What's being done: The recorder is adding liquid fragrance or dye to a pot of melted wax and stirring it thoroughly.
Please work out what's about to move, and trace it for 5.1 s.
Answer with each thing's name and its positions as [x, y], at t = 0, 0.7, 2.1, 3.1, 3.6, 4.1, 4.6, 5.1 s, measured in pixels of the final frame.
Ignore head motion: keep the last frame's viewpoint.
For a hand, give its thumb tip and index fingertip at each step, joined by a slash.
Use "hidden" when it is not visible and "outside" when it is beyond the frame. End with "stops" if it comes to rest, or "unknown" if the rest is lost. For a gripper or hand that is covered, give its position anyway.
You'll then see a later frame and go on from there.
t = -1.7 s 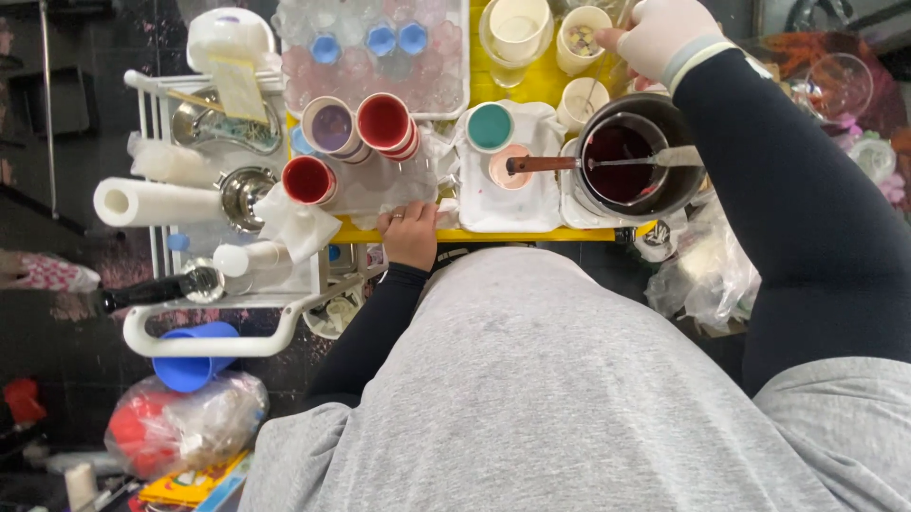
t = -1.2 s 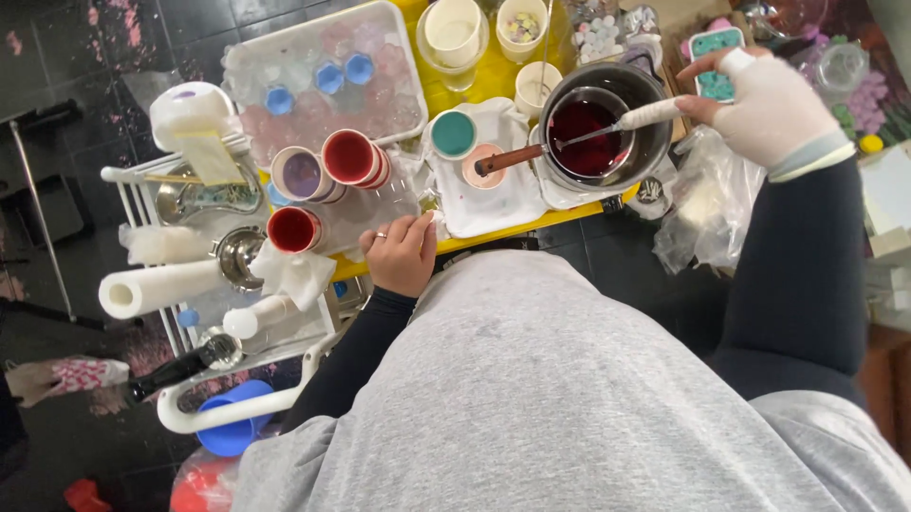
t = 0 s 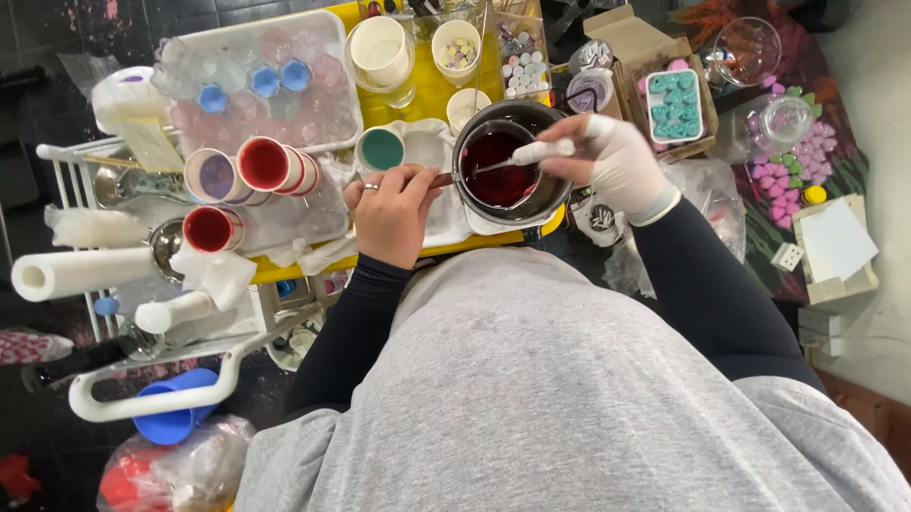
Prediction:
metal stirring spoon with white handle: [517, 158] [515, 153] [504, 171] [529, 175] [514, 161] [566, 165] [545, 166] [569, 172]
small metal wax pot with wooden handle: [500, 166] [495, 179] [482, 179] stops
left hand: [437, 191]/[434, 173] [431, 198]/[432, 185] stops
right hand: [548, 165]/[545, 144] [492, 160]/[531, 137] [491, 191]/[504, 170] [560, 184]/[528, 177] [517, 163]/[526, 145] [579, 167]/[593, 156] [562, 185]/[561, 164] [606, 186]/[586, 183]

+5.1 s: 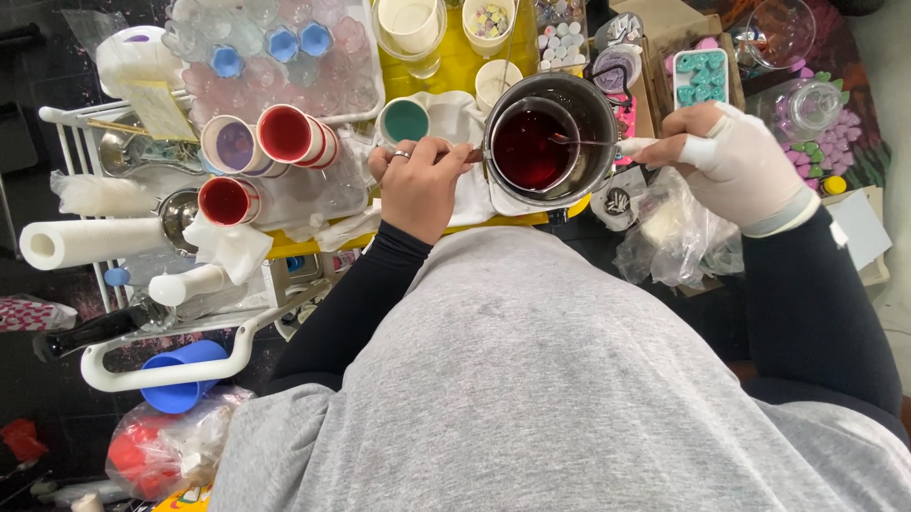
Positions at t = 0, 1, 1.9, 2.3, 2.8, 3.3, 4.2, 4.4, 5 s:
metal stirring spoon with white handle: [616, 145] [627, 124] [624, 131] [629, 138] [586, 137] [599, 125] [618, 137] [619, 136] [609, 141]
right hand: [662, 159]/[641, 156] [658, 129]/[661, 120] [679, 145]/[671, 143] [674, 153]/[664, 149] [613, 145]/[615, 125] [608, 136]/[629, 128] [631, 125]/[645, 137] [637, 124]/[648, 135] [607, 130]/[624, 136]

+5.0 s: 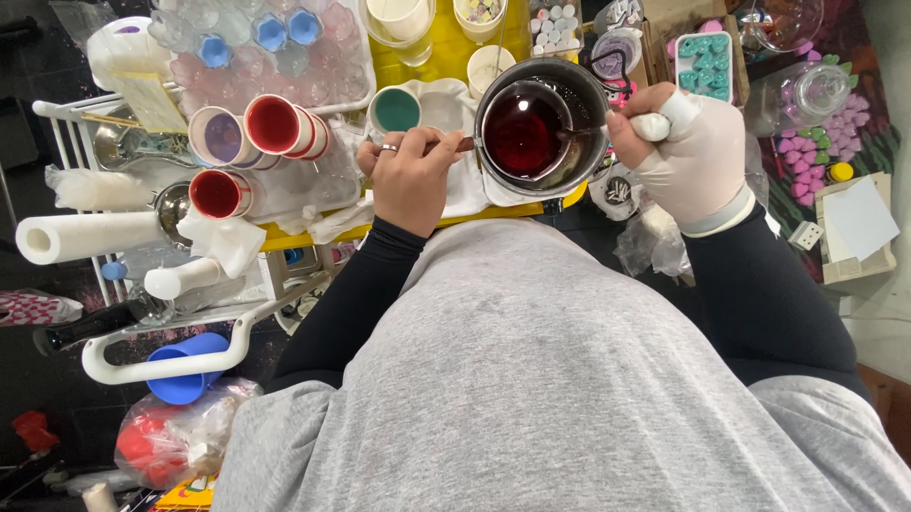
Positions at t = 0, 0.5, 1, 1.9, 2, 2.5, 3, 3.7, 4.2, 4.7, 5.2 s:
metal stirring spoon with white handle: [609, 128] [584, 118] [559, 154] [580, 141] [574, 162] [566, 170] [554, 168] [571, 131] [577, 136] [582, 136] [587, 140]
right hand: [607, 117]/[624, 123] [582, 111]/[600, 110] [550, 157]/[565, 147] [576, 147]/[589, 143] [570, 164]/[583, 161] [567, 179]/[577, 173] [565, 179]/[568, 171] [570, 144]/[577, 138] [576, 149]/[583, 144] [581, 145]/[590, 140] [585, 149]/[594, 143]

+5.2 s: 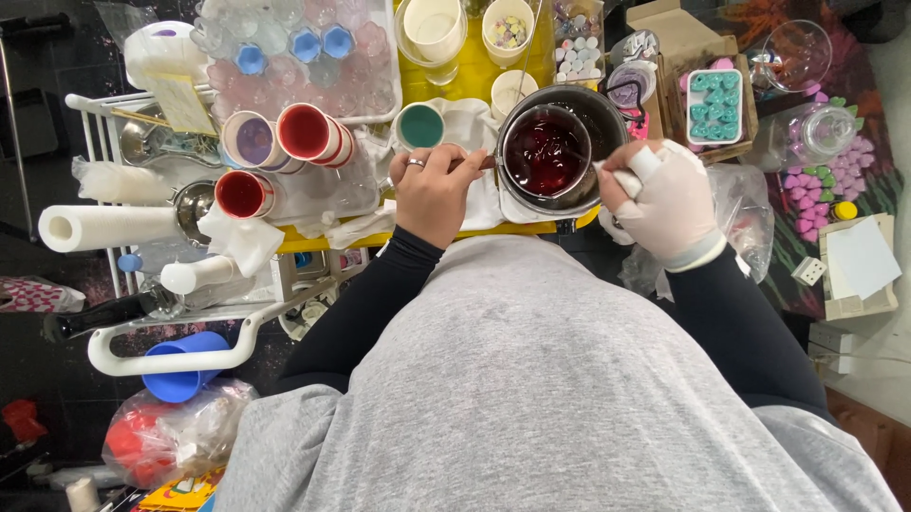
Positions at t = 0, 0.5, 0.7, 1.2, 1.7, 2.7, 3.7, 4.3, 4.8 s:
metal stirring spoon with white handle: [602, 166] [602, 170] [563, 186] [568, 173] [577, 156] [598, 161] [601, 175] [564, 193] [568, 194]
right hand: [599, 175]/[608, 169] [599, 180]/[609, 174] [569, 197]/[575, 190] [575, 187]/[583, 179] [582, 172]/[590, 165] [599, 170]/[607, 165] [600, 177]/[613, 174] [569, 198]/[584, 192] [572, 197]/[583, 191]

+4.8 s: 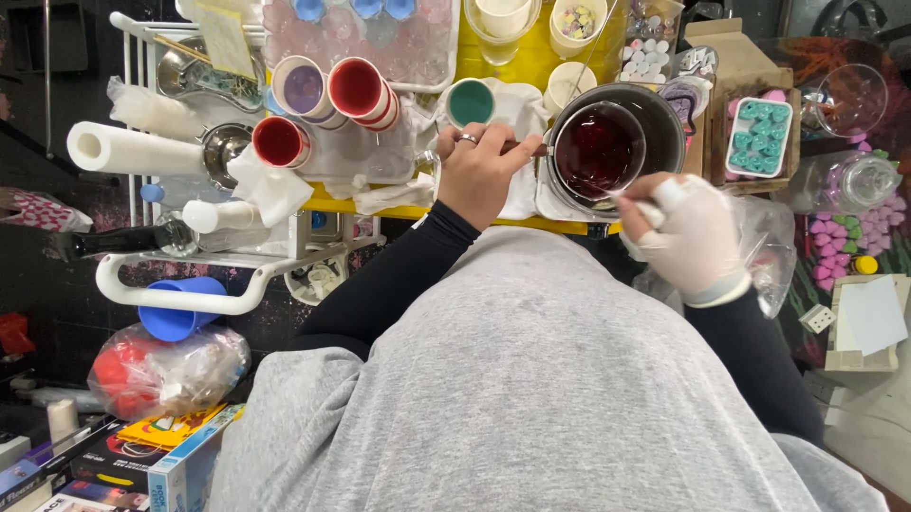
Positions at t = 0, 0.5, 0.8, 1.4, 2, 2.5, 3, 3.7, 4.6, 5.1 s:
metal stirring spoon with white handle: [618, 196] [614, 203] [648, 178] [634, 199] [606, 188] [604, 184] [605, 182] [649, 170] [638, 164] [641, 162]
right hand: [622, 200]/[634, 196] [616, 208]/[629, 203] [646, 186]/[657, 184] [635, 202]/[647, 199] [611, 197]/[622, 194] [608, 188]/[619, 188] [609, 190]/[620, 189] [645, 174]/[658, 176] [636, 179]/[646, 176] [641, 174]/[654, 171]

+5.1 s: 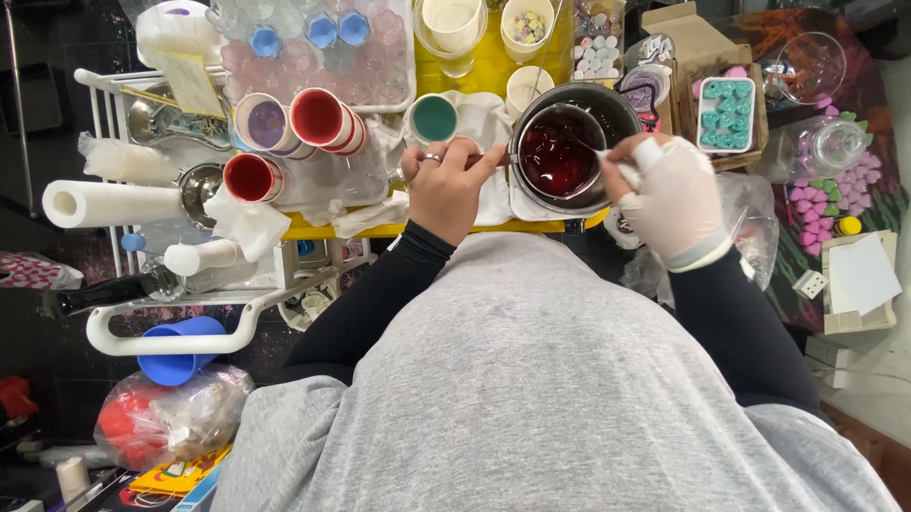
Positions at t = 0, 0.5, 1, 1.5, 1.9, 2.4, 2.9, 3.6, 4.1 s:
metal stirring spoon with white handle: [602, 156] [578, 174] [561, 177] [577, 195] [617, 175] [611, 170] [608, 181] [568, 164] [572, 161]
left hand: [482, 167]/[499, 150] [500, 170]/[499, 161] [501, 177]/[484, 170] stops
right hand: [603, 169]/[615, 163] [579, 191]/[591, 174] [556, 207]/[565, 188] [583, 207]/[588, 198] [621, 181]/[629, 175] [614, 179]/[621, 174] [612, 187]/[618, 182] [579, 181]/[583, 172] [581, 177]/[586, 167]

